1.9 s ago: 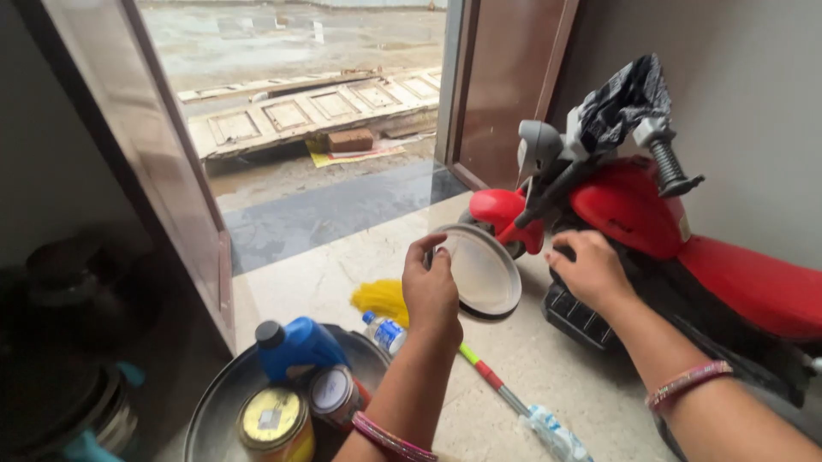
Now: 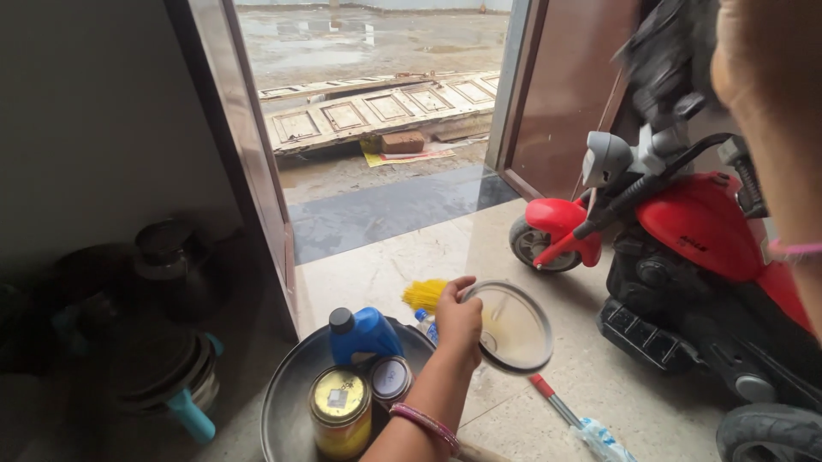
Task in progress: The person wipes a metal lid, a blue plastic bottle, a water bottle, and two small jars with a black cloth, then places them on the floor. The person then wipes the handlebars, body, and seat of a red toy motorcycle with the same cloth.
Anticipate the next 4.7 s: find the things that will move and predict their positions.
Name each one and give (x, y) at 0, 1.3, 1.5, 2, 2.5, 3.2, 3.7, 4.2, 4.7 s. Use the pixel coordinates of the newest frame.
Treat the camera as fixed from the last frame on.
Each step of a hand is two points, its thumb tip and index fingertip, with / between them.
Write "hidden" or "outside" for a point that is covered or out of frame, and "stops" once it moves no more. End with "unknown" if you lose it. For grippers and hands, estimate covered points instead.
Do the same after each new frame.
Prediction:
round clear lid with grey rim: (509, 327) (468, 297) (474, 293) (475, 292) (477, 244) (465, 253) (476, 240) (461, 250) (466, 248)
black patterned cloth: (668, 58) (495, 266) (505, 255) (479, 267) (500, 251) (466, 261) (513, 227) (509, 250) (497, 238)
left hand: (478, 303)/(473, 276) (454, 261)/(465, 229) (448, 264)/(455, 238) (444, 262)/(439, 241) (454, 244)/(449, 218) (445, 234)/(443, 226) (414, 232)/(443, 243) (433, 251)/(433, 244) (467, 246)/(462, 238)
right hand: outside (489, 243)/(485, 227) (510, 226)/(510, 209) (495, 222)/(512, 202) (462, 284)/(466, 258) (455, 285)/(451, 255) (514, 212)/(490, 208) (512, 222)/(517, 222) (482, 271)/(484, 253)

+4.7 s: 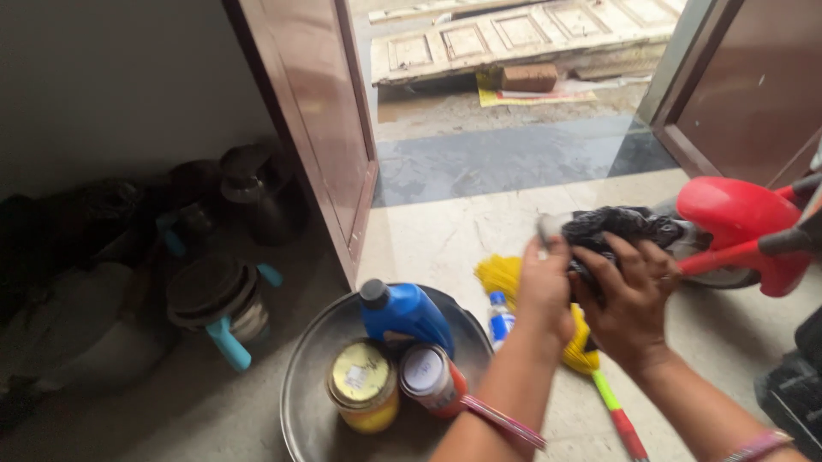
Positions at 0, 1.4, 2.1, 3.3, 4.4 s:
round clear lid with grey rim: (560, 237) (578, 297) (588, 283) (554, 317) (493, 252)
black patterned cloth: (610, 234) (628, 293) (650, 287) (556, 235) (521, 282)
left hand: (561, 237)/(558, 223) (551, 264)/(559, 258) (509, 262)/(529, 282) (528, 260)/(541, 248) (460, 222)/(470, 204)
right hand: (574, 277)/(583, 252) (595, 256)/(587, 244) (653, 237)/(649, 243) (548, 267)/(552, 214) (533, 316)/(515, 284)

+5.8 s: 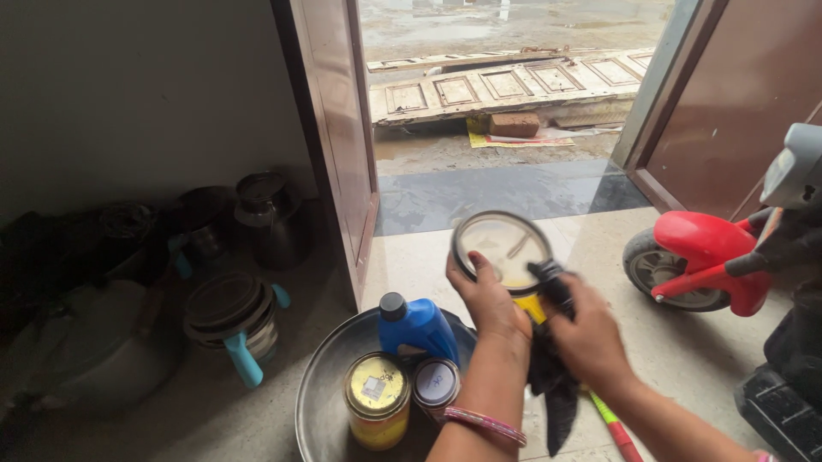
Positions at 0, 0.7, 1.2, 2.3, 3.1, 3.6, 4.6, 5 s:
round clear lid with grey rim: (502, 253) (497, 236) (421, 276) (198, 287) (217, 277) stops
black patterned cloth: (552, 353) (555, 307) (517, 326) (393, 338) (567, 332) (592, 352) (599, 279) (650, 271)
blue plastic bottle with black cap: (416, 331) (416, 331) (416, 331) (416, 331) (422, 325) (458, 323) (569, 250) (580, 298)
left hand: (472, 251)/(459, 244) (451, 218)/(446, 234) (376, 279)/(369, 270) (204, 300)/(177, 287) (419, 324)/(377, 280) (456, 318)/(429, 287) (557, 218)/(526, 215) (589, 253)/(557, 237)
right hand: (545, 301)/(557, 279) (556, 238)/(549, 245) (477, 280)/(487, 275) (372, 320)/(377, 289) (563, 303)/(559, 284) (595, 329)/(587, 312) (588, 331)/(592, 294) (649, 272)/(659, 245)

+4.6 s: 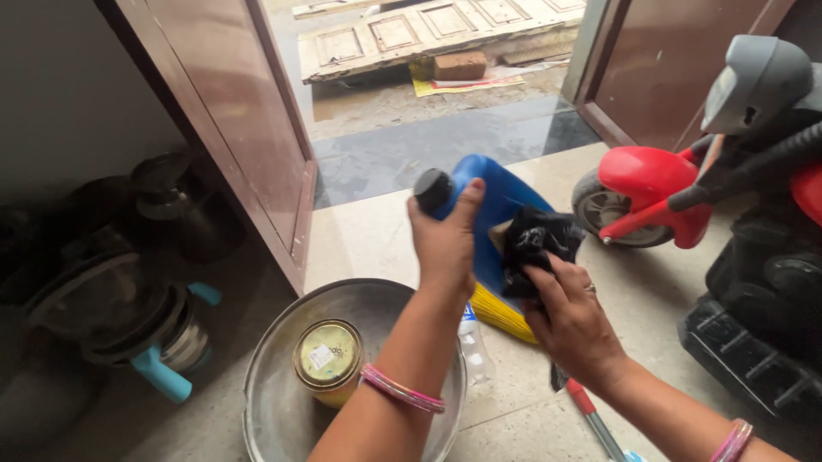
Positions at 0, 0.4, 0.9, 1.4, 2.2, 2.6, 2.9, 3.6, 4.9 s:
black patterned cloth: (537, 248) (590, 234) (579, 276) (537, 211) (595, 283) (586, 258) (539, 250) (531, 251) (562, 309)
blue plastic bottle with black cap: (493, 221) (507, 278) (500, 258) (502, 273) (511, 269) (535, 243) (498, 227) (490, 231) (477, 296)
left hand: (479, 182)/(449, 180) (517, 223)/(486, 203) (498, 206)/(477, 188) (543, 264)/(522, 203) (530, 258)/(527, 178) (553, 191)/(509, 148) (520, 189)/(481, 182) (478, 213)/(450, 203) (452, 249)/(467, 200)
right hand: (528, 307)/(529, 266) (589, 236)/(600, 202) (568, 258)/(576, 233) (537, 235)/(543, 196) (624, 223)/(549, 218) (554, 234)/(578, 191) (515, 266)/(539, 217) (527, 238)/(536, 227) (530, 304)/(527, 267)

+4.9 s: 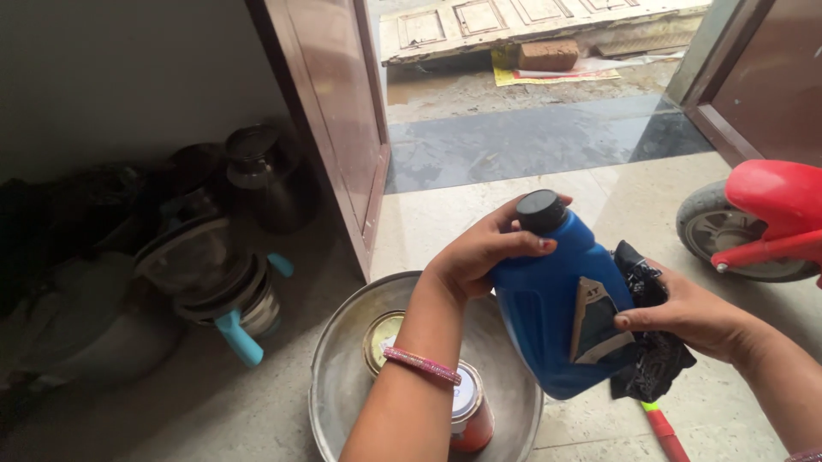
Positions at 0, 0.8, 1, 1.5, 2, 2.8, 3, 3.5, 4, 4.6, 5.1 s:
black patterned cloth: (649, 327) (575, 291) (541, 295) (446, 297) (457, 317) (492, 318) (498, 320) (525, 322) (550, 378) (570, 358) (607, 336)
blue plastic bottle with black cap: (563, 302) (498, 241) (457, 256) (323, 255) (280, 275) (297, 290) (317, 296) stops
large metal pan with wooden handle: (424, 382) (424, 382) (424, 382) (424, 382) (424, 382) (424, 382) (424, 382) (424, 382) (439, 384) (472, 371) (471, 358)
yellow tin with gold lid: (388, 344) (388, 344) (388, 344) (388, 344) (388, 344) (388, 344) (388, 344) (408, 347) (434, 332) (465, 325) (479, 319)
left hand: (546, 249)/(563, 200) (474, 253)/(449, 215) (430, 269)/(409, 235) (306, 284)/(281, 253) (297, 288)/(257, 286) (324, 317)/(274, 311) (360, 332)/(310, 311) (412, 399)/(430, 315) (447, 378)/(449, 300) (471, 365)/(485, 297) (478, 353)/(507, 291)
right hand: (614, 316)/(609, 277) (549, 266)/(546, 240) (502, 282)/(511, 246) (413, 293)/(428, 250) (421, 309)/(437, 278) (463, 314)/(477, 283) (467, 309)/(484, 283) (511, 312)/(524, 277) (533, 363)/(542, 317) (575, 338)/(563, 304) (588, 316)/(611, 271)

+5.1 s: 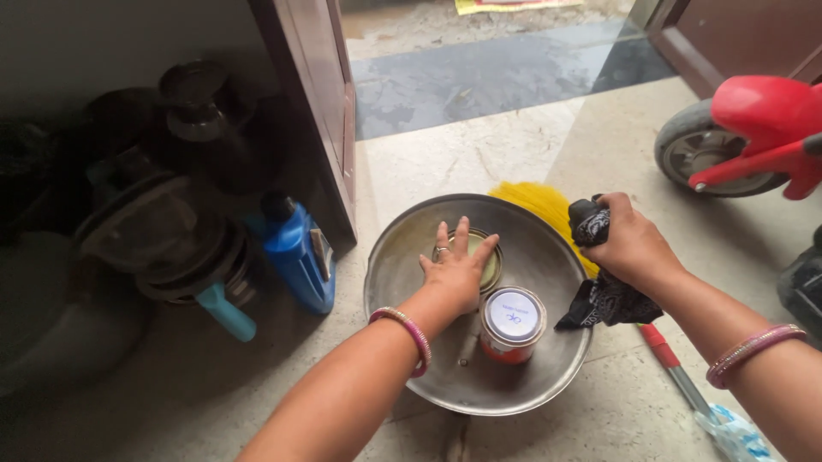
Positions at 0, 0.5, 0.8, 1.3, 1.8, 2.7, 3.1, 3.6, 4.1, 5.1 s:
black patterned cloth: (601, 267) (629, 264) (631, 295) (572, 299) (638, 289) (530, 142) (623, 66) (646, 90) (625, 101) (567, 247)
clear water bottle with blue label: (584, 312) (584, 312) (584, 312) (557, 271) (589, 239) (507, 150) (620, 171) (647, 173) (597, 135) (562, 132)
yellow tin with gold lid: (470, 264) (451, 270) stops
left hand: (472, 299)/(497, 232) (494, 287)/(509, 245) (527, 267)/(538, 239) (571, 241)/(574, 220) (563, 225)/(540, 218) (505, 161)/(498, 160) (589, 145)/(595, 149) (612, 151)/(631, 174) (626, 140)/(544, 123) (592, 131)/(513, 98)
right hand: (582, 249)/(603, 202) (587, 257)/(576, 207) (607, 282)/(585, 249) (559, 312)/(559, 255) (621, 269)/(608, 256) (538, 160)/(534, 138) (629, 77)/(626, 56) (652, 78)/(633, 67) (648, 52)/(604, 66) (583, 143)/(544, 154)

